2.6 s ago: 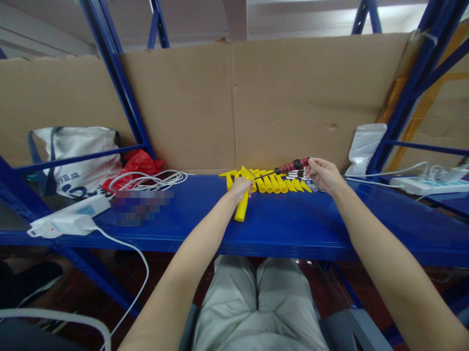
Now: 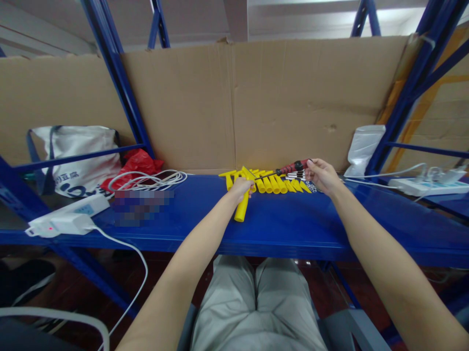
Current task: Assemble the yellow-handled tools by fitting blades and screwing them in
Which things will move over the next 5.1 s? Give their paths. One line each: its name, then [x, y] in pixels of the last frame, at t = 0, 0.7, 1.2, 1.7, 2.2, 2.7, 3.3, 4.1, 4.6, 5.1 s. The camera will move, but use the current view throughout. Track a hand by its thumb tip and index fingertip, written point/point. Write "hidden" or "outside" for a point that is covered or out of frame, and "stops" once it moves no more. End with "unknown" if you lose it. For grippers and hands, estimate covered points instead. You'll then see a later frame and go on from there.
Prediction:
yellow T-shaped scraper tool: [244, 198] [245, 198] [247, 197] [247, 197] [247, 197] [247, 197] [247, 197] [251, 198] [261, 186] [259, 192]
red and black screwdriver: [288, 169] [292, 169] [295, 171] [286, 180] [268, 191] [266, 198] stops
left hand: [254, 184]/[253, 182] [256, 184]/[254, 183] [256, 183]/[255, 181] [256, 183]/[256, 180] [257, 183]/[255, 181] [257, 184]/[255, 182] [258, 183]/[256, 182] [261, 188]/[264, 183] [258, 190]/[263, 179] [263, 189]/[265, 178]
right hand: [305, 161]/[308, 164] [309, 156]/[313, 163] [312, 155]/[318, 163] [296, 164]/[303, 171] [282, 189]/[287, 186] [282, 206]/[284, 201] [284, 195]/[288, 195] [296, 186]/[297, 188] [300, 185]/[298, 188] [311, 186]/[301, 186]

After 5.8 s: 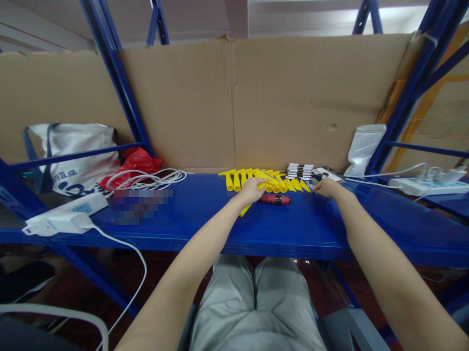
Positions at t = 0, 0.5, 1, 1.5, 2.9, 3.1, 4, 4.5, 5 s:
yellow T-shaped scraper tool: [259, 190] [259, 190] [259, 190] [266, 182] [270, 180] [271, 180] [268, 180] [267, 180] [257, 191]
left hand: [263, 189]/[269, 180] [264, 189]/[269, 180] [264, 189]/[271, 180] [265, 189]/[273, 181] [268, 190]/[279, 184] [269, 188]/[278, 181] [262, 189]/[278, 175] [262, 190]/[278, 175] [267, 188]/[262, 163]

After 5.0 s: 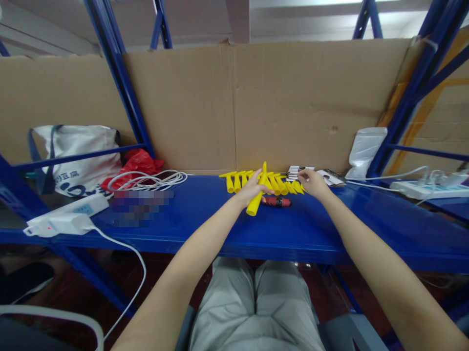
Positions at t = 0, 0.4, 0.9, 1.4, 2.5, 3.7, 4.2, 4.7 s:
yellow T-shaped scraper tool: [258, 193] [259, 195] [259, 196] [260, 197] [261, 198] [262, 198] [264, 201] [265, 202]
left hand: [268, 190]/[263, 166] [270, 191]/[267, 171] [270, 192]/[267, 173] [272, 194]/[268, 175] [272, 195]/[269, 174] [276, 194]/[280, 174] [278, 197]/[282, 177] [278, 198]/[279, 175]
right hand: [299, 176]/[295, 175] [318, 188]/[315, 191] [315, 190]/[310, 190] [312, 188]/[312, 187] [308, 188]/[312, 186] [281, 173]/[281, 175] [280, 176]/[283, 178] [279, 177]/[282, 177]

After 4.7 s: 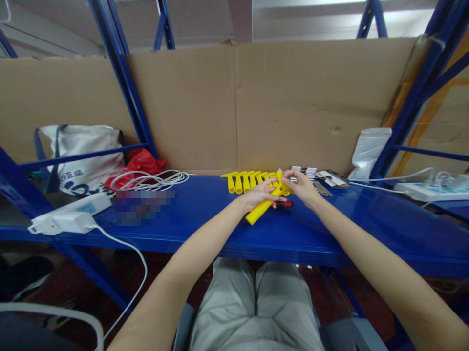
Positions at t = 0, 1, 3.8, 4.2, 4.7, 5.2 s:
yellow T-shaped scraper tool: [266, 203] [260, 192] [263, 198] stops
red and black screwdriver: [277, 204] [277, 204] [309, 169] [308, 169] [308, 169] [303, 168]
left hand: [280, 199]/[281, 176] [270, 185]/[265, 165] [273, 193]/[271, 177] [272, 194]/[272, 177] [275, 195]/[273, 177] [273, 193]/[269, 175]
right hand: [281, 178]/[284, 178] [280, 181]/[281, 174] [334, 152]/[334, 165] [334, 151]/[334, 165] [334, 152]/[334, 164] [327, 152]/[328, 162]

